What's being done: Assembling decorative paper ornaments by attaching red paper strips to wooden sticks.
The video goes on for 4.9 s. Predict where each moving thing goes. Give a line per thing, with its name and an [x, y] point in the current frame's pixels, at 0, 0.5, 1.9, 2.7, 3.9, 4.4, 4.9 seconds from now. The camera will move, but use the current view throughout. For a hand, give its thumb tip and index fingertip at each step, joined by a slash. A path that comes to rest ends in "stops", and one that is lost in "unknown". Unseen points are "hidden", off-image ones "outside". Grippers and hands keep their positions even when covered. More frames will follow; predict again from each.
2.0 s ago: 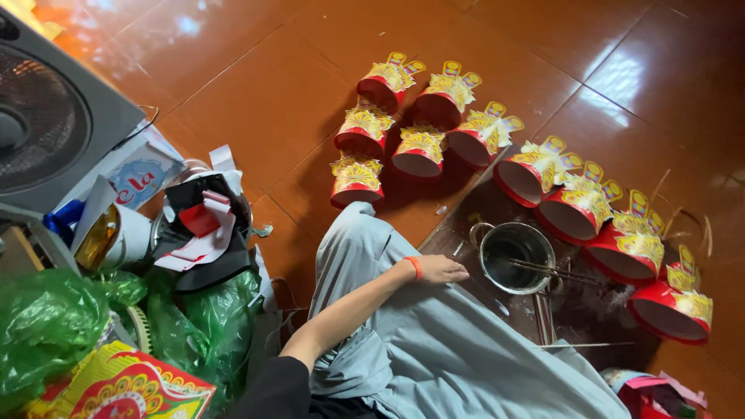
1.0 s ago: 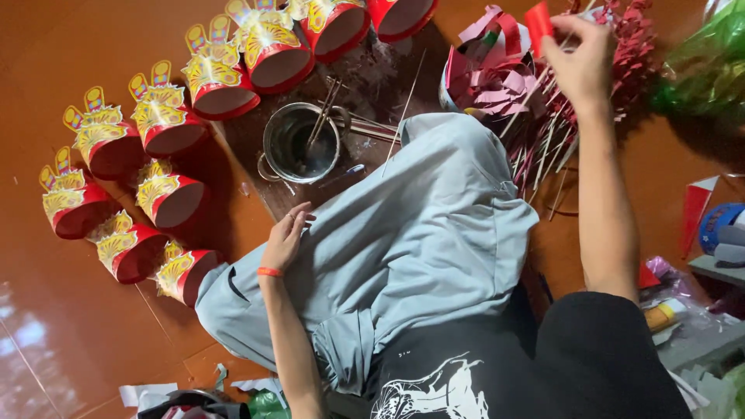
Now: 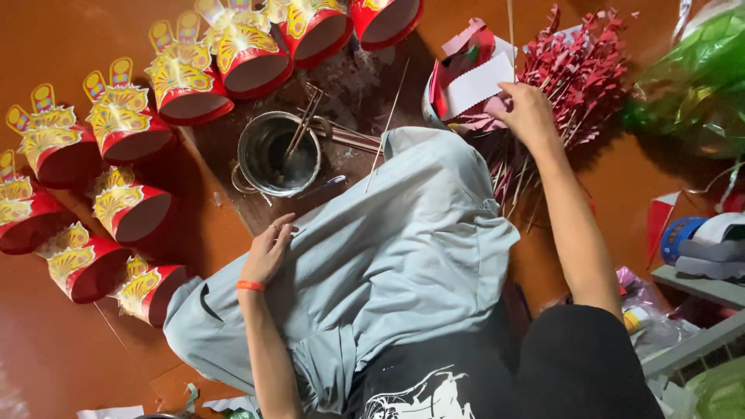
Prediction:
thin wooden stick: [513, 81] [518, 96] [399, 152] [605, 101] outside [130, 378] [261, 285]
red-pink fringed paper strip: hidden hidden [426, 121] [564, 141] [283, 214] [265, 225] [278, 220]
left hand: [289, 227]/[293, 216] [285, 226]/[290, 215] [359, 155]/[363, 150] [473, 80]/[466, 77] [303, 231]/[287, 219] [268, 233]/[267, 223] [281, 229]/[280, 216]
right hand: [491, 108]/[499, 84] [504, 100]/[504, 80] [498, 89]/[508, 54] [589, 129]/[612, 104] [287, 221]/[269, 203] [329, 191]/[324, 203] [344, 171]/[339, 181]

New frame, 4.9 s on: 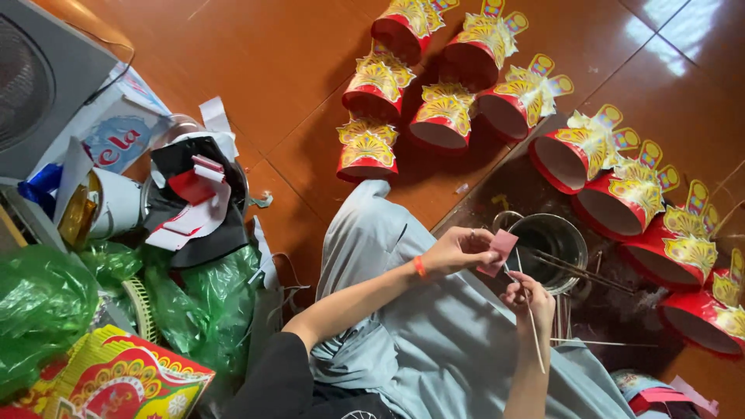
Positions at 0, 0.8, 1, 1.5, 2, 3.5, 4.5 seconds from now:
thin wooden stick: [530, 310] [509, 319] [510, 314] [492, 295] [493, 281] [670, 331] [733, 357]
red-pink fringed paper strip: [498, 250] [499, 260] [503, 264] [509, 270] [514, 260] [592, 325] [638, 322]
left hand: [491, 256]/[500, 250] [495, 262]/[499, 265] [494, 267]/[500, 269] [497, 280]/[504, 277] [505, 267]/[509, 268] [597, 314]/[608, 313] [573, 328]/[596, 312]
right hand: [526, 281]/[511, 275] [517, 302]/[503, 293] [511, 304]/[498, 292] [483, 295]/[478, 294] [554, 298]/[542, 283] [652, 327]/[650, 307] [686, 326]/[709, 324]

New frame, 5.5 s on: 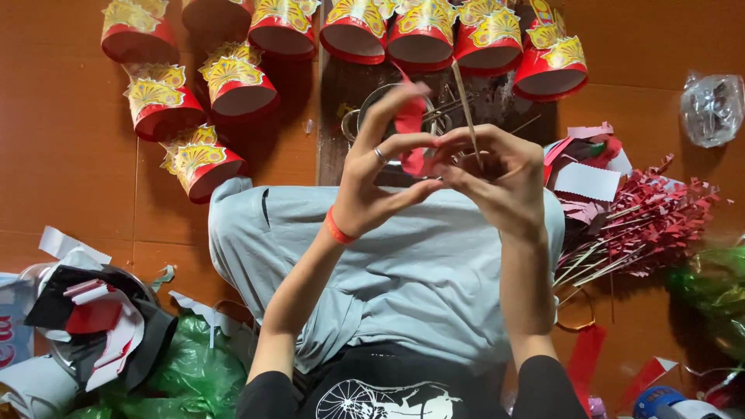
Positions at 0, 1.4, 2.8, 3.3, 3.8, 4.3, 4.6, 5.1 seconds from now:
thin wooden stick: [473, 134] [469, 199] [469, 197] [468, 205] [481, 210] [478, 206] [487, 209] [485, 209]
red-pink fringed paper strip: [411, 128] [432, 147] [399, 174] [391, 159] [399, 171] [395, 177] [392, 166] [407, 160]
left hand: [440, 184]/[436, 134] [409, 175]/[412, 160] [411, 186]/[404, 176] [404, 182]/[405, 175] [400, 179]/[402, 169] [393, 177]/[396, 165] [386, 167]/[391, 161] [396, 169]/[396, 161]
right hand: [445, 164]/[448, 138] [457, 190]/[446, 179] [454, 189]/[451, 176] [455, 193]/[453, 183] [449, 191]/[448, 180] [446, 191]/[445, 177] [444, 187]/[443, 176] [445, 183]/[448, 175]

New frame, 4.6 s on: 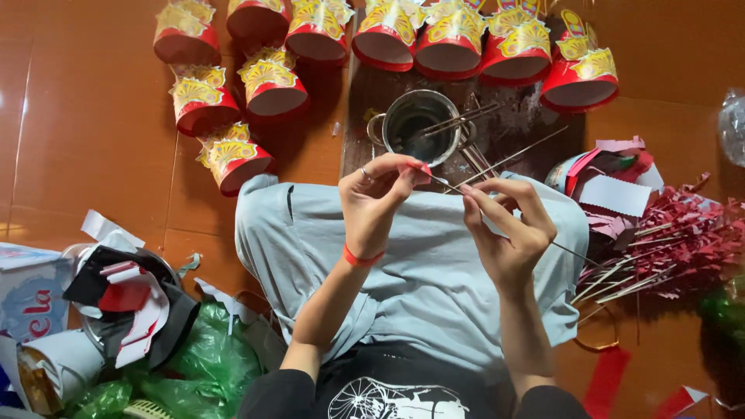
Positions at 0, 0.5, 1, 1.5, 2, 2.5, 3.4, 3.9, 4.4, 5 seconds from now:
thin wooden stick: [509, 220] [507, 221] [496, 223] [440, 193] [436, 207] [440, 202] [442, 203] [443, 198] [435, 188] [424, 197]
red-pink fringed paper strip: [417, 171] [432, 166] [414, 178] [396, 162] [386, 176] [390, 167] [392, 174] [391, 168] [391, 175] [379, 159]
left hand: [411, 171]/[417, 166] [421, 174]/[421, 166] [420, 175]/[422, 173] [404, 164]/[405, 158] [395, 178]/[398, 175] [395, 175]/[396, 166] [398, 176]/[396, 161] [397, 173]/[403, 170] [396, 174]/[399, 168] [390, 165]/[389, 152]
right hand: [467, 195]/[467, 184] [469, 191]/[473, 183] [458, 194]/[462, 183] [459, 197]/[443, 183] [456, 214]/[438, 206] [457, 210]/[444, 201] [454, 210]/[444, 200] [452, 205]/[446, 192] [446, 200]/[444, 187] [439, 211]/[427, 195]

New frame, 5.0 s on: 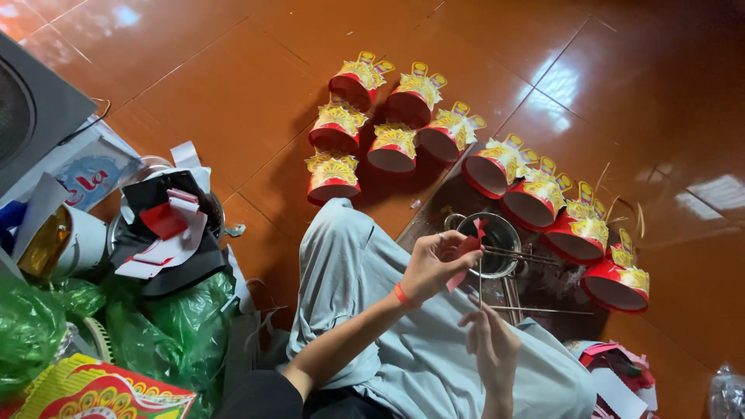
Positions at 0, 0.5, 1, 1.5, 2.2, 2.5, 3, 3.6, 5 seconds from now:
thin wooden stick: [481, 297] [493, 298] [493, 295] [513, 287] [520, 287] [517, 290] [507, 283] [495, 279] [501, 280]
red-pink fringed paper strip: [469, 248] [483, 240] [476, 246] [488, 239] [490, 235] [486, 238] [479, 238] [470, 218] [476, 232]
left hand: [476, 257]/[479, 248] [477, 257]/[478, 250] [479, 266]/[484, 256] [488, 260]/[494, 250] [495, 256]/[500, 251] [492, 260]/[495, 254] [488, 260]/[493, 252] [478, 245]/[483, 241] [486, 269]/[491, 261]
right hand: [481, 316]/[477, 298] [489, 317]/[488, 301] [491, 314]/[493, 299] [514, 303]/[520, 290] [526, 298]/[528, 292] [524, 300]/[527, 293] [514, 299]/[522, 295] [511, 306]/[502, 297] [514, 313]/[518, 301]

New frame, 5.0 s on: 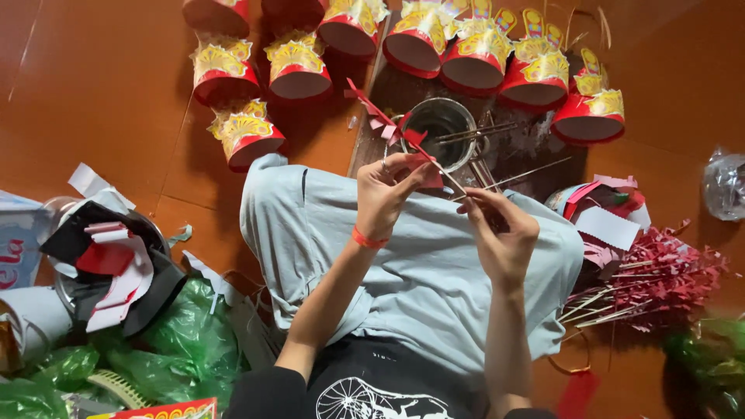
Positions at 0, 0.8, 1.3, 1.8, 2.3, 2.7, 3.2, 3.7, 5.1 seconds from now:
thin wooden stick: [445, 173] [442, 177] [444, 173] [449, 176] [456, 172] [442, 153] [437, 131] [414, 119] [435, 127]
red-pink fringed paper strip: [398, 133] [398, 128] [383, 128] [378, 140] [380, 145] [371, 133] [365, 113] [353, 91] [368, 105]
left hand: [424, 169]/[428, 157] [424, 168]/[427, 160] [423, 169]/[428, 159] [422, 169]/[427, 161] [419, 166]/[427, 160] [405, 149]/[406, 136] [402, 129]/[399, 119] [388, 111]/[383, 100] [404, 121]/[404, 111]
right hand: [470, 202]/[469, 188] [468, 204]/[459, 195] [472, 198]/[471, 183] [474, 192]/[473, 177] [472, 183]/[476, 171] [458, 160]/[458, 149] [456, 142]/[453, 132] [443, 132]/[443, 122] [426, 151]/[416, 114]

